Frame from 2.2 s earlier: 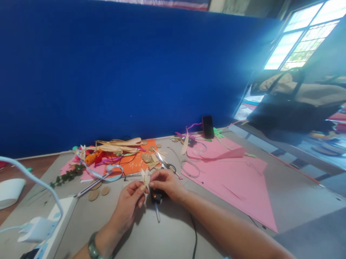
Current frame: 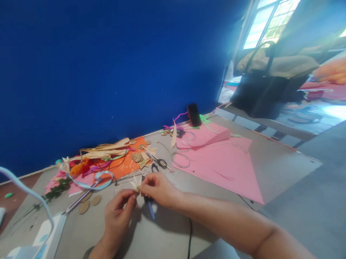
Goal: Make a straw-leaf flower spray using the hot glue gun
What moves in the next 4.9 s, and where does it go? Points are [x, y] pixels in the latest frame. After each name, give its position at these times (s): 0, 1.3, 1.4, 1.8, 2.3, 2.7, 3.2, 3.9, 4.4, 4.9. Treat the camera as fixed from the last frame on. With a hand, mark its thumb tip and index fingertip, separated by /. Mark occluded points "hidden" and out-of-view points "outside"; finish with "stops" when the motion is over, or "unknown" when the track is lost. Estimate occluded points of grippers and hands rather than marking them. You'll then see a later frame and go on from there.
small straw-leaf flower: [136, 185] [136, 186] [136, 186] [136, 186] [134, 185] [133, 185] [133, 185] [133, 186] [132, 186] [126, 192]
left hand: [135, 196]/[135, 194] [136, 194]/[136, 193] [136, 193]/[137, 193] [136, 193]/[137, 193] [135, 192]/[134, 194] [134, 192]/[134, 197] [135, 192]/[134, 196] [135, 193]/[134, 195] [135, 194]/[134, 199] [131, 198]/[129, 207]
right hand: [139, 188]/[142, 192] [140, 188]/[143, 192] [140, 188]/[143, 192] [140, 188]/[142, 193] [141, 187]/[137, 191] [136, 189]/[136, 187] [135, 192]/[136, 189] [135, 191]/[136, 188] [135, 192]/[136, 189] [133, 199]/[134, 194]

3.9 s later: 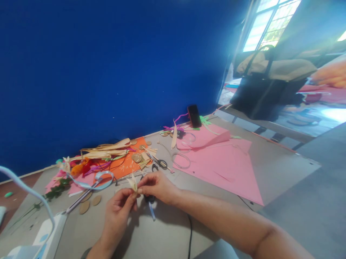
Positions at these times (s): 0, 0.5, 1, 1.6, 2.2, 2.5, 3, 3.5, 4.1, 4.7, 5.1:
small straw-leaf flower: [134, 186] [133, 186] [127, 192] [126, 195] [127, 190] [128, 190] [131, 188] [131, 187] [131, 186] [132, 185] [135, 186]
left hand: [136, 193]/[135, 196] [135, 194]/[134, 199] [131, 198]/[130, 207] [130, 200]/[128, 211] [131, 196]/[131, 201] [132, 195]/[131, 201] [133, 195]/[131, 202] [134, 194]/[131, 201] [134, 193]/[133, 198] stops
right hand: [136, 191]/[137, 188] [136, 192]/[136, 189] [134, 199]/[135, 194] [134, 201]/[134, 196] [134, 197]/[137, 195] [135, 199]/[137, 194] [137, 193]/[137, 193] [138, 189]/[139, 195] [138, 188]/[138, 193] [138, 190]/[137, 192] [140, 187]/[139, 192]

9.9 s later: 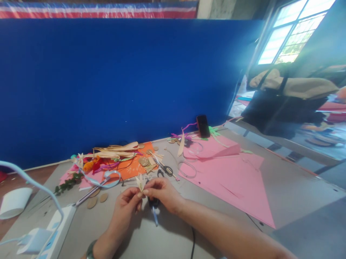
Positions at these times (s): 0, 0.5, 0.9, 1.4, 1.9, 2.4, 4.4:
small straw-leaf flower: [141, 183] [142, 184] [142, 184] [141, 184] [139, 182] [136, 176] [136, 181]
left hand: [142, 192]/[140, 197] [142, 193]/[141, 198] [142, 192]/[141, 198] [142, 192]/[141, 198] [142, 190]/[140, 195] [141, 184]/[138, 186] [144, 188]/[142, 191]
right hand: [142, 192]/[145, 191] [144, 188]/[146, 192] [145, 188]/[146, 192] [144, 187]/[146, 191] [148, 181]/[147, 185] [144, 187]/[145, 186] [144, 191]/[147, 196]

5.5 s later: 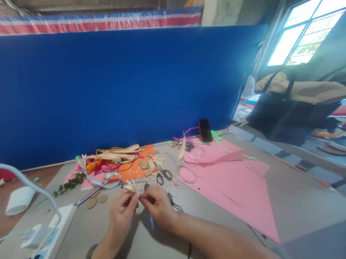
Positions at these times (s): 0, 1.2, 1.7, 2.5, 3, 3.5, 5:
small straw-leaf flower: [131, 187] [137, 192] [137, 195] [137, 198] [137, 197] [136, 195] [130, 190]
left hand: [139, 193]/[139, 202] [138, 199]/[138, 207] [138, 200]/[139, 206] [138, 201]/[142, 205] [138, 200]/[141, 206] [140, 199]/[142, 203] [137, 195]/[137, 201]
right hand: [140, 197]/[142, 205] [142, 195]/[143, 196] [143, 194]/[143, 197] [142, 194]/[144, 201] [143, 194]/[143, 203] [144, 196]/[142, 197] [141, 199]/[139, 197]

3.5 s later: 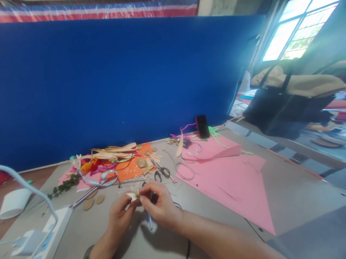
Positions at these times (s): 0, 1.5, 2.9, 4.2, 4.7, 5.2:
small straw-leaf flower: [134, 195] [127, 190] [118, 180] [121, 179] [122, 182] [124, 185]
small straw petal strip: hidden hidden hidden hidden [144, 169] [135, 180]
left hand: [138, 198]/[139, 202] [134, 195]/[134, 201] [125, 188]/[124, 196] [125, 183]/[125, 186] [129, 186]/[129, 190] [130, 189]/[130, 192]
right hand: [142, 196]/[139, 197] [138, 199]/[137, 197] [151, 181]/[147, 182] [151, 171]/[154, 175] [144, 166]/[146, 169] [137, 175]/[141, 176]

